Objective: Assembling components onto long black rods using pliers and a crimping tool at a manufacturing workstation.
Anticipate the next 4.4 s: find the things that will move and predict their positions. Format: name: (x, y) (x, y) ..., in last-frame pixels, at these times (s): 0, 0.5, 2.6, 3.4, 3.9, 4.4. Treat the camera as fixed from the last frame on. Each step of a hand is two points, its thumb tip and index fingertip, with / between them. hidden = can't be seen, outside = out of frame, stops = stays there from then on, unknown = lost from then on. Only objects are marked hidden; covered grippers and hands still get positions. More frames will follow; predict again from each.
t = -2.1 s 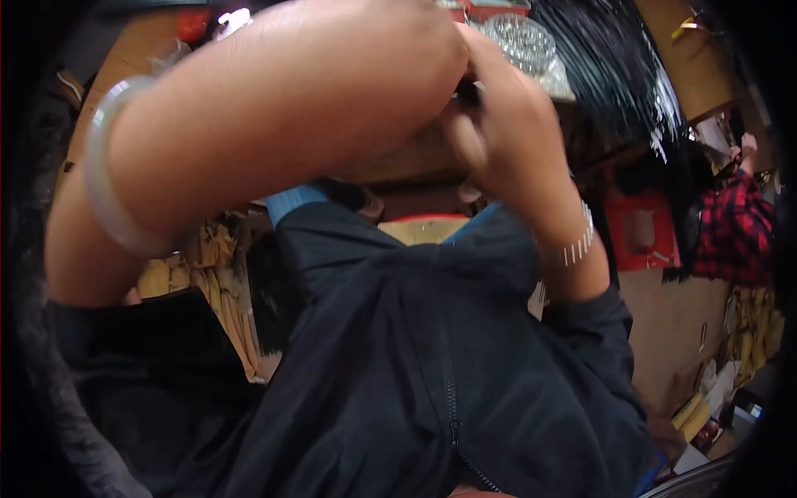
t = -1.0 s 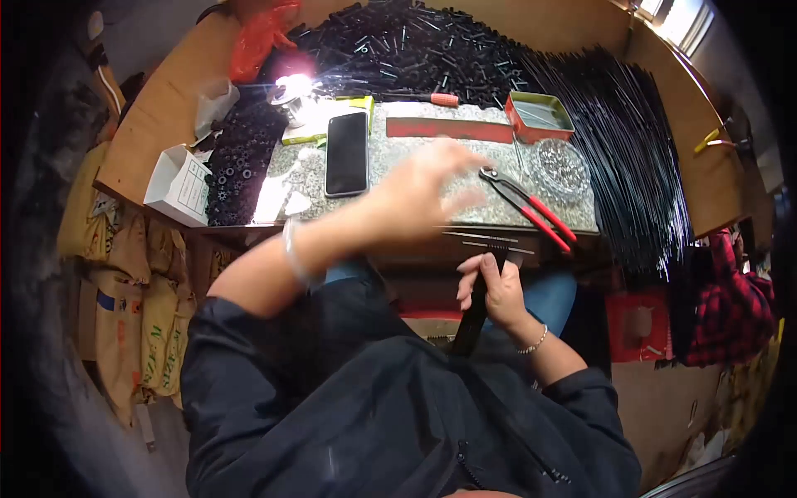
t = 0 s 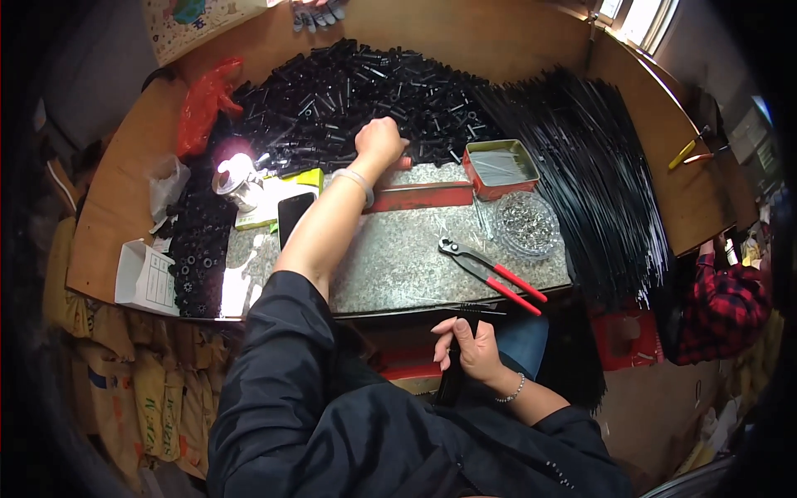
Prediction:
bundle of long black rods threaded with wire: (453, 380) (450, 406) hidden (443, 412) (448, 419) (405, 418)
long stepped black plastic sleeve: hidden (373, 199) (363, 340) (315, 451) outside (316, 455)
left hand: (408, 138)/(389, 137) (401, 209)/(400, 207) (392, 344)/(409, 336) unknown
right hand: (460, 319)/(434, 332) (460, 349)/(437, 344) unknown

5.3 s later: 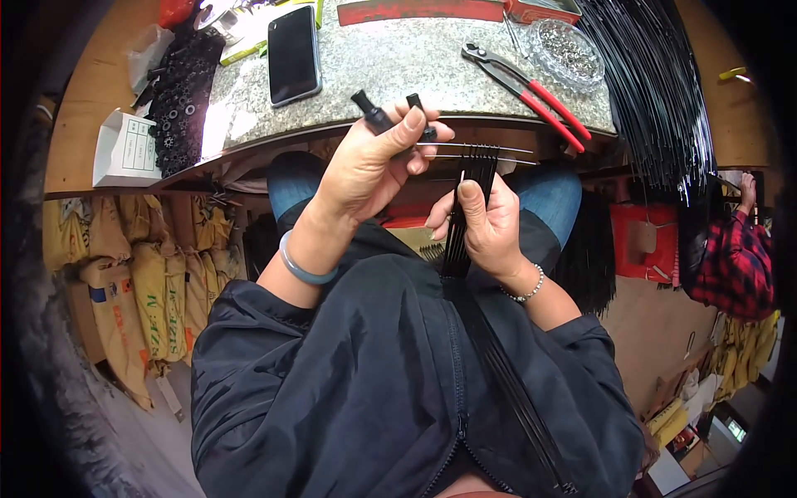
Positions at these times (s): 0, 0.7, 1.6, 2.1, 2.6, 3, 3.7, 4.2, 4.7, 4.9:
long stepped black plastic sleeve: (374, 113) (395, 114) (390, 124) (381, 136) (381, 159) (383, 153) (394, 149) (396, 138) (379, 90) (434, 82)
short black plastic hub: (421, 116) (446, 123) (443, 126) (453, 133) (452, 135) (449, 142) (453, 141) (453, 138) (450, 131) (448, 132)
left hand: (411, 110)/(438, 117) (441, 117)/(459, 108) (438, 121)/(456, 124) (433, 131)/(464, 131) (444, 163)/(458, 133) (447, 168)/(451, 138) (445, 166)/(445, 155) (443, 158)/(444, 147) (396, 80)/(417, 67) (432, 66)/(474, 77)
right hand: (468, 181)/(452, 184) (469, 182)/(446, 171) (468, 181)/(443, 173) (466, 180)/(441, 172) (461, 187)/(437, 177) (466, 185)/(438, 168) (485, 171)/(434, 182) (488, 166)/(427, 200) (476, 162)/(437, 213) (473, 162)/(434, 213)

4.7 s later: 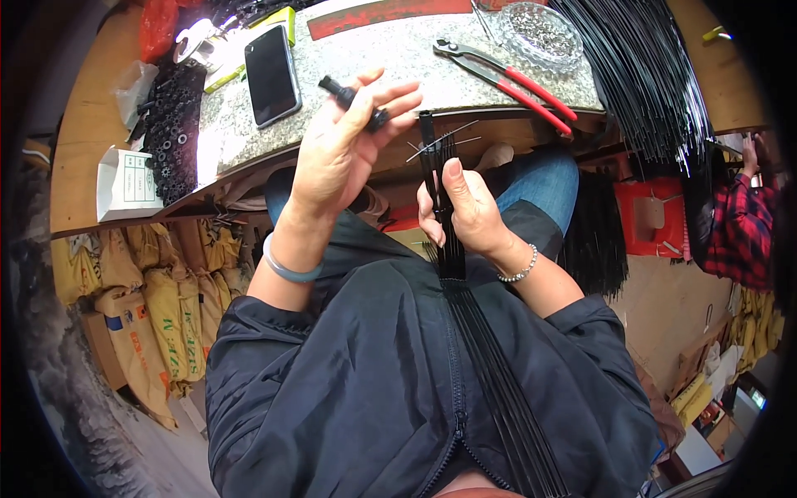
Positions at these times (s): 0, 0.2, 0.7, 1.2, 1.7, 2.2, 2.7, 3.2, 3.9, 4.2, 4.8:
bundle of long black rods threaded with wire: (453, 280) (451, 280) (454, 277) (453, 278) (454, 277) (455, 277) (452, 275) (473, 278) (430, 128) (395, 103) (371, 119)
long stepped black plastic sleeve: (351, 101) (400, 85) (426, 96) (423, 92) (426, 100) (434, 103) (452, 104) (495, 182) (437, 45) (427, 52) (406, 57)
left hand: (364, 89)/(387, 72) (393, 71)/(440, 74) (428, 88)/(448, 84) (427, 113)/(448, 118) (436, 128)/(450, 123) (430, 155)/(450, 110) (447, 161)/(462, 123) (458, 216)/(475, 182) (403, 115)/(406, 63) (429, 108)/(416, 73) (407, 107)/(403, 78)
right hand: (456, 159)/(426, 213) (453, 159)/(423, 214) (457, 155)/(428, 208) (458, 157)/(425, 205) (462, 162)/(414, 184) (466, 162)/(419, 194) (476, 158)/(443, 212) (491, 229)/(441, 240) (445, 113)/(410, 138) (431, 123)/(413, 126) (422, 124)/(417, 131)

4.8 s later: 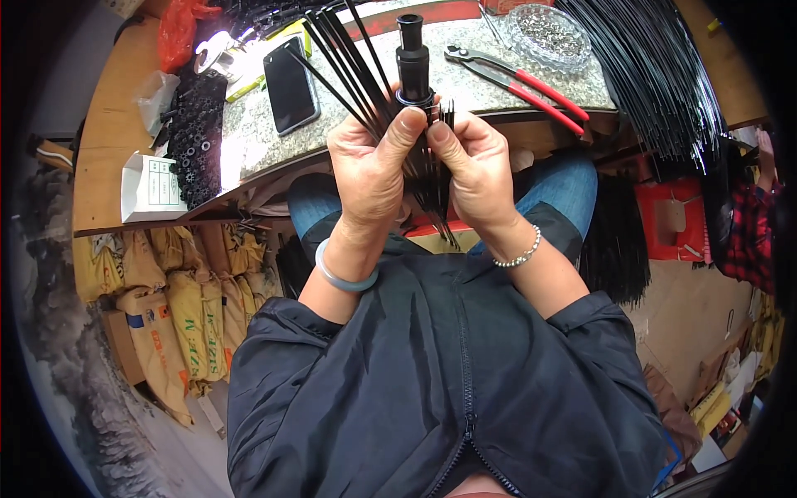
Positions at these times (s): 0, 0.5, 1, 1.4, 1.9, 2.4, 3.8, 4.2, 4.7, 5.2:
bundle of long black rods threaded with wire: (384, 124) (379, 125) (368, 127) (370, 125) (368, 120) (380, 121) (373, 107) (349, 121) (359, 121) (323, 123)
long stepped black plastic sleeve: (413, 65) (405, 65) (386, 63) (391, 64) (389, 63) (397, 70) (366, 67) (368, 84) (362, 73) (313, 83)
left hand: (416, 112)/(412, 84) (407, 115)/(404, 87) (398, 111)/(386, 85) (398, 112)/(389, 86) (396, 114)/(393, 88) (405, 110)/(406, 81) (451, 128)/(460, 101) (428, 114)/(444, 86) (426, 103)/(442, 92) (402, 102)/(417, 77)
right hand: (433, 128)/(428, 135) (424, 125)/(418, 129) (418, 137)/(413, 129) (419, 131)/(414, 127) (416, 127)/(414, 122) (425, 125)/(427, 126) (383, 195)/(396, 173) (404, 209)/(470, 64) (428, 138)/(437, 131) (520, 92)/(532, 85)

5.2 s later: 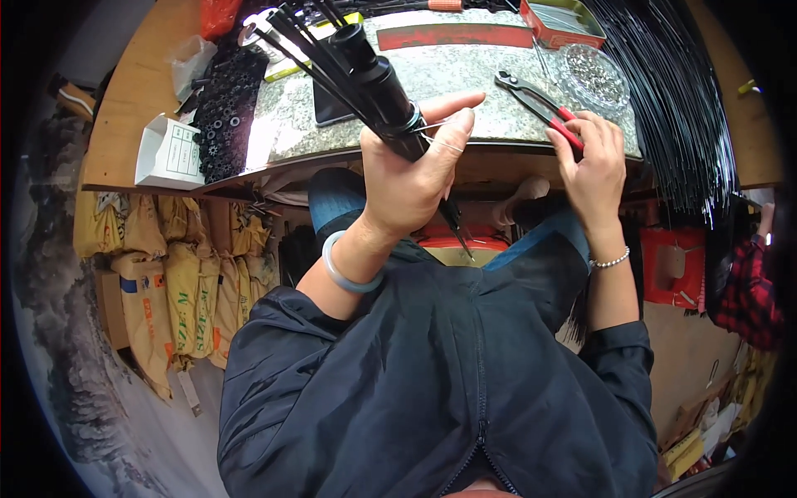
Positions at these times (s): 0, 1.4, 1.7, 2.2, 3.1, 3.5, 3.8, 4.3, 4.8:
bundle of long black rods threaded with wire: (380, 124) (392, 111) (394, 119) (397, 132) (397, 144) (405, 143) (406, 140) (406, 141) (392, 126)
red-handled pliers: (555, 117) (550, 165) (540, 171) (528, 188) (521, 217) (515, 247) (520, 213) (536, 211) (529, 205)
long stepped black plastic sleeve: (377, 82) (393, 55) (398, 65) (406, 82) (417, 108) (427, 107) (427, 104) (438, 113) (400, 76)
left hand: (463, 121)/(479, 100) (447, 100)/(456, 79) (452, 109)/(463, 90) (467, 128)/(476, 106) (470, 149)/(491, 125) (481, 151)/(492, 125) (479, 144)/(495, 123) (476, 144)/(498, 126) (472, 123)/(482, 110)
right hand: (561, 129)/(573, 125) (571, 218)/(582, 173) (561, 221)/(585, 206) (552, 223)/(582, 191) (548, 302)/(536, 264) (541, 325)/(520, 279) (545, 258)/(532, 194) (567, 249)/(578, 242) (556, 250)/(563, 252)

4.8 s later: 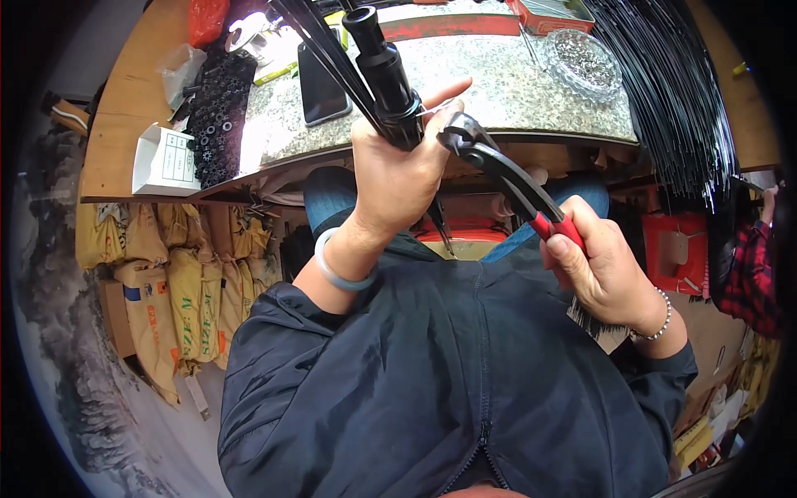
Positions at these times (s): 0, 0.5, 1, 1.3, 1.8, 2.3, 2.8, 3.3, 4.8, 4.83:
red-handled pliers: (521, 193) (522, 192) (520, 182) (514, 201) (518, 205) (524, 203) (513, 200) (524, 191) (514, 226) (510, 223)
long stepped black plastic sleeve: (382, 70) (386, 64) (409, 68) (351, 62) (395, 80) (407, 83) (403, 89) (360, 77) (382, 82) (380, 82)
left hand: (458, 113)/(467, 99) (463, 110)/(462, 133) (465, 107)/(469, 93) (458, 90)/(463, 73) (449, 101)/(463, 88) (463, 111)/(476, 110) (458, 113)/(476, 114) (445, 96)/(458, 96) (455, 112)/(471, 117) (457, 112)/(473, 114)
right hand: (550, 239)/(559, 240) (545, 246)/(563, 236) (547, 232)/(564, 224) (546, 253)/(544, 258) (554, 255)/(538, 258) (556, 250)/(551, 257) (540, 253)/(544, 260) (500, 249)/(513, 232) (545, 352)/(535, 277) (544, 364)/(520, 274)

